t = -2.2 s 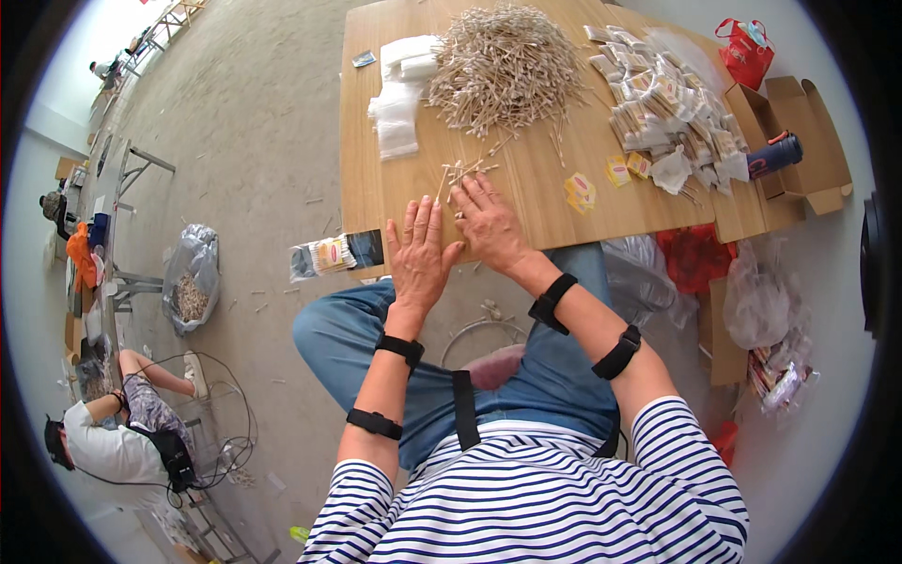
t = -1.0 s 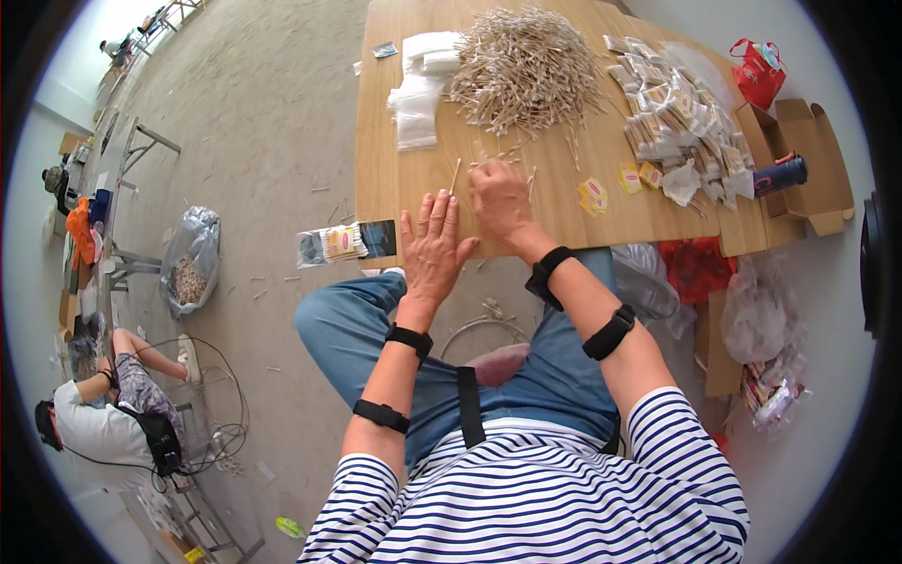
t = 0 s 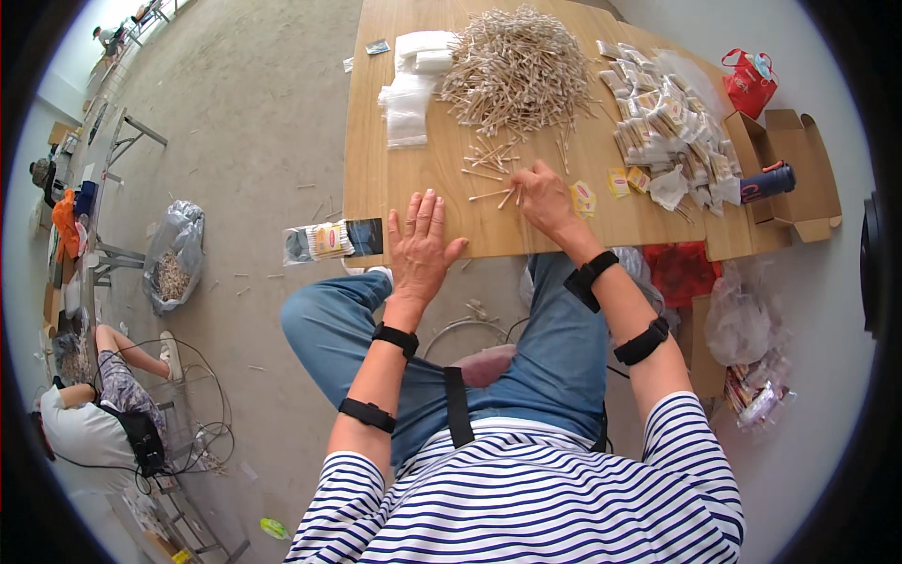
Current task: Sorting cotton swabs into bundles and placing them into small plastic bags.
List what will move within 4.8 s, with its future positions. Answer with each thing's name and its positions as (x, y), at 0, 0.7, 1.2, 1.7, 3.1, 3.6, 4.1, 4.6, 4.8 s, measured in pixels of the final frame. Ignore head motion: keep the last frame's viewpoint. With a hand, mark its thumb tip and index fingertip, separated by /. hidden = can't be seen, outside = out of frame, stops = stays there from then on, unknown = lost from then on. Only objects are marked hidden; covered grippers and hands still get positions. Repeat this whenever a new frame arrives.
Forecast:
right hand: (522, 184)/(516, 185) (513, 218)/(517, 214) (487, 222)/(493, 216) (498, 201)/(500, 193) (468, 208)/(467, 210) (494, 166)/(500, 161) (523, 162)/(520, 160) (492, 182)/(494, 178) (489, 189)/(492, 186)

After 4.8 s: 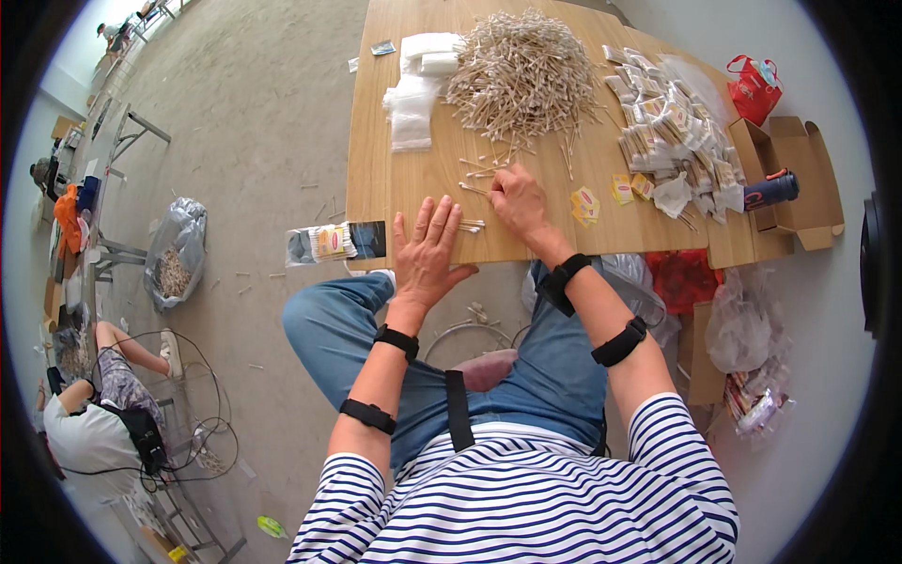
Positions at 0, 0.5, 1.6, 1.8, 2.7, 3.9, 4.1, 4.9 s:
right hand: (494, 193)/(497, 190) (501, 195)/(497, 185) (490, 191)/(492, 190) (500, 170)/(500, 166) (482, 188)/(480, 184) (503, 159)/(507, 158) (503, 160)/(507, 160) (474, 198)/(475, 198)

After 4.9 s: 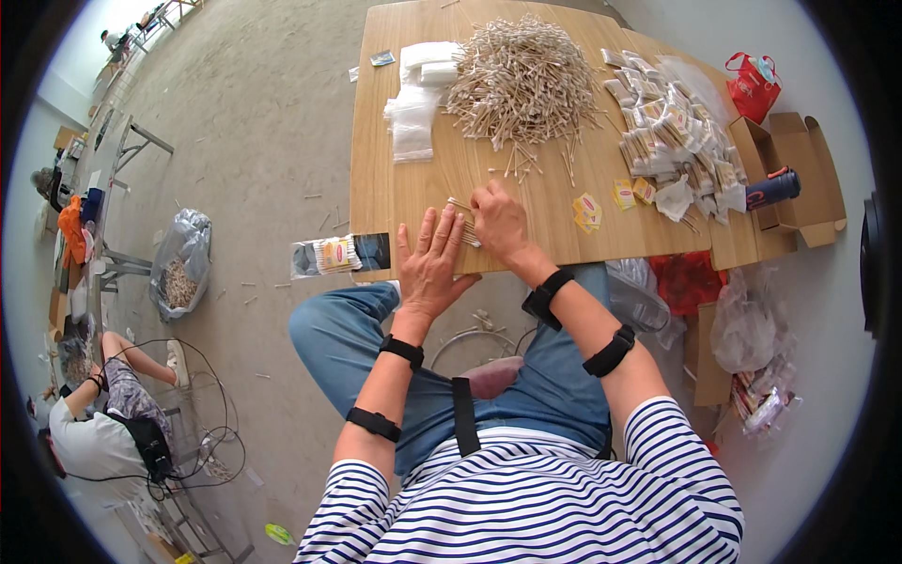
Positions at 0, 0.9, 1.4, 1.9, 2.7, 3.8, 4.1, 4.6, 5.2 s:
right hand: (475, 208)/(477, 208) (517, 169)/(519, 170) (499, 196)/(503, 193) (509, 197)/(513, 195) (514, 176)/(518, 174) (512, 196)/(507, 193) (512, 177)/(509, 165) (538, 166)/(540, 158) (492, 176)/(489, 147)

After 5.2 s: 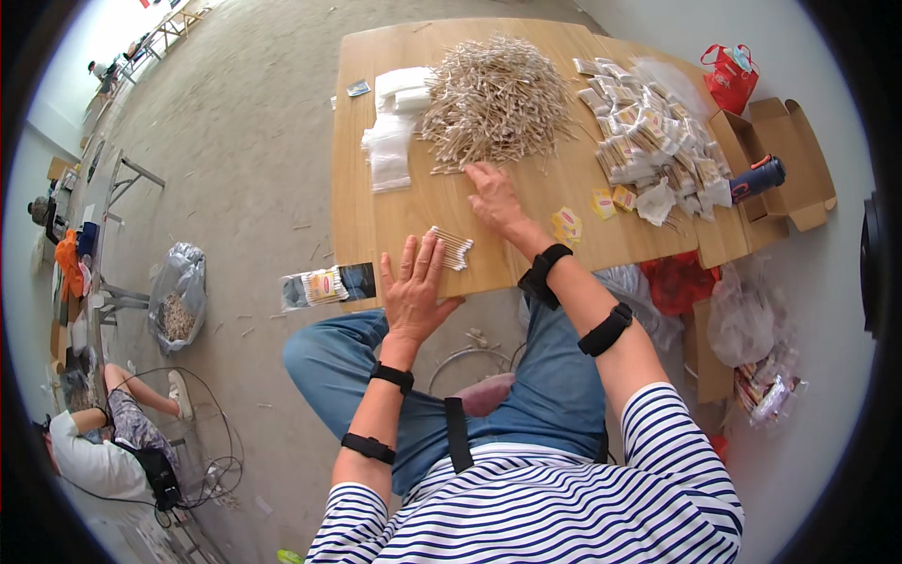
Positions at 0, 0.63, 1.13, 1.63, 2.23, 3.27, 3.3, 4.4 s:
small clear bag of cotton swabs with yellow label: (316, 288) (316, 288) (316, 288) (316, 288) (316, 288) (334, 286) (335, 285) (323, 285)
aligned bundle of cotton swabs: (450, 247) (441, 253) (442, 252) (440, 255) (417, 261) (359, 279) stops
right hand: (470, 198)/(465, 170) (454, 294)/(448, 229) (453, 285)/(444, 235) (456, 292)/(450, 236) (448, 292)/(442, 239) (384, 326)/(369, 260) (380, 325)/(366, 260) (366, 323)/(371, 256)

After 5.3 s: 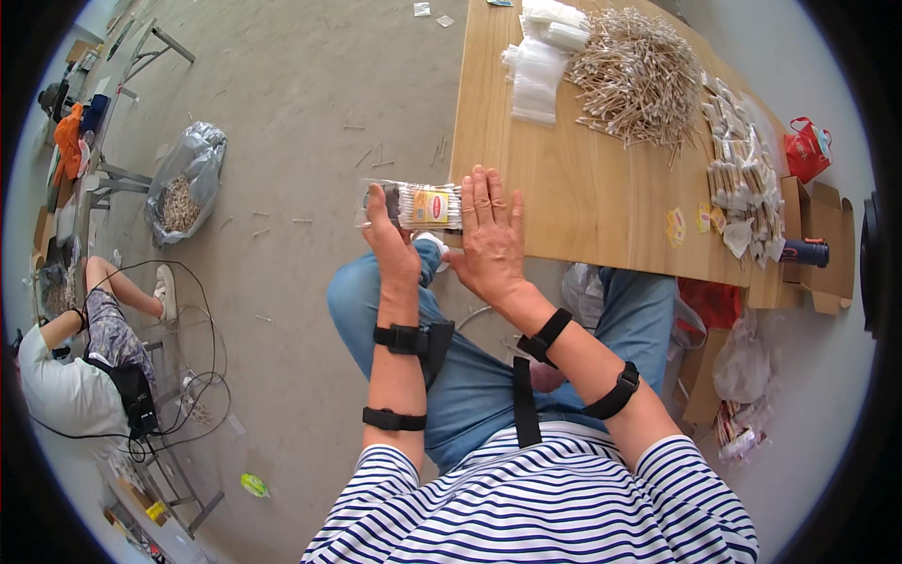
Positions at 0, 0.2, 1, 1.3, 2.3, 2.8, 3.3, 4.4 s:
small clear bag of cotton swabs with yellow label: (414, 206) (412, 206) (407, 208) (407, 208) (346, 224) (413, 264) (555, 306) (627, 305)
left hand: (387, 187)/(392, 195) (386, 188)/(392, 193) (405, 190)/(406, 194) (408, 191)/(407, 193) (340, 206)/(348, 203) (396, 230)/(435, 220) (535, 261)/(550, 252) (616, 261)/(620, 258)
right hand: (445, 258)/(471, 180) (441, 258)/(465, 179) (440, 251)/(452, 179) (437, 236)/(444, 178) (388, 237)/(370, 190) (471, 249)/(467, 246) (583, 295)/(579, 291) (641, 305)/(636, 308)

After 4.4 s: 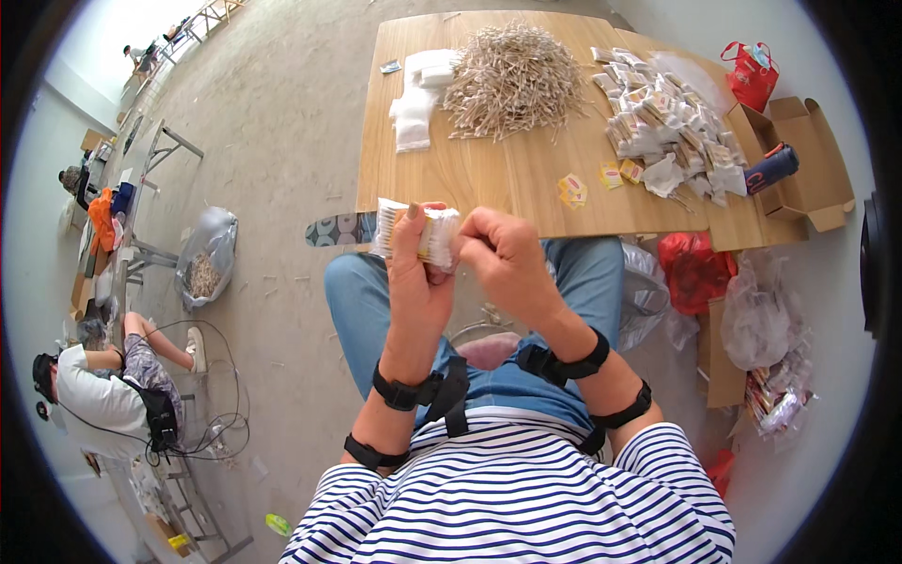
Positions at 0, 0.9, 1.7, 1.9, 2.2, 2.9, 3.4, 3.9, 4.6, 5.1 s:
small clear bag of cotton swabs with yellow label: (416, 234) (425, 234) (417, 227) (414, 228) (418, 230) (456, 247) (455, 250) (464, 257) (469, 264) (469, 234)
left hand: (408, 209)/(430, 210) (418, 206)/(444, 208) (400, 204)/(430, 204) (400, 206)/(432, 205) (409, 209)/(439, 200) (438, 233)/(421, 187) (436, 234)/(430, 214) (452, 241)/(453, 222) (454, 247)/(461, 224) (480, 256)/(482, 236)
right hand: (461, 242)/(465, 248) (469, 212)/(474, 218) (460, 242)/(466, 247) (460, 230)/(468, 239) (449, 223)/(456, 234) (470, 242)/(479, 237) (479, 245)/(484, 240) (480, 246)/(482, 239) (475, 249)/(481, 243) (494, 228)/(504, 226)

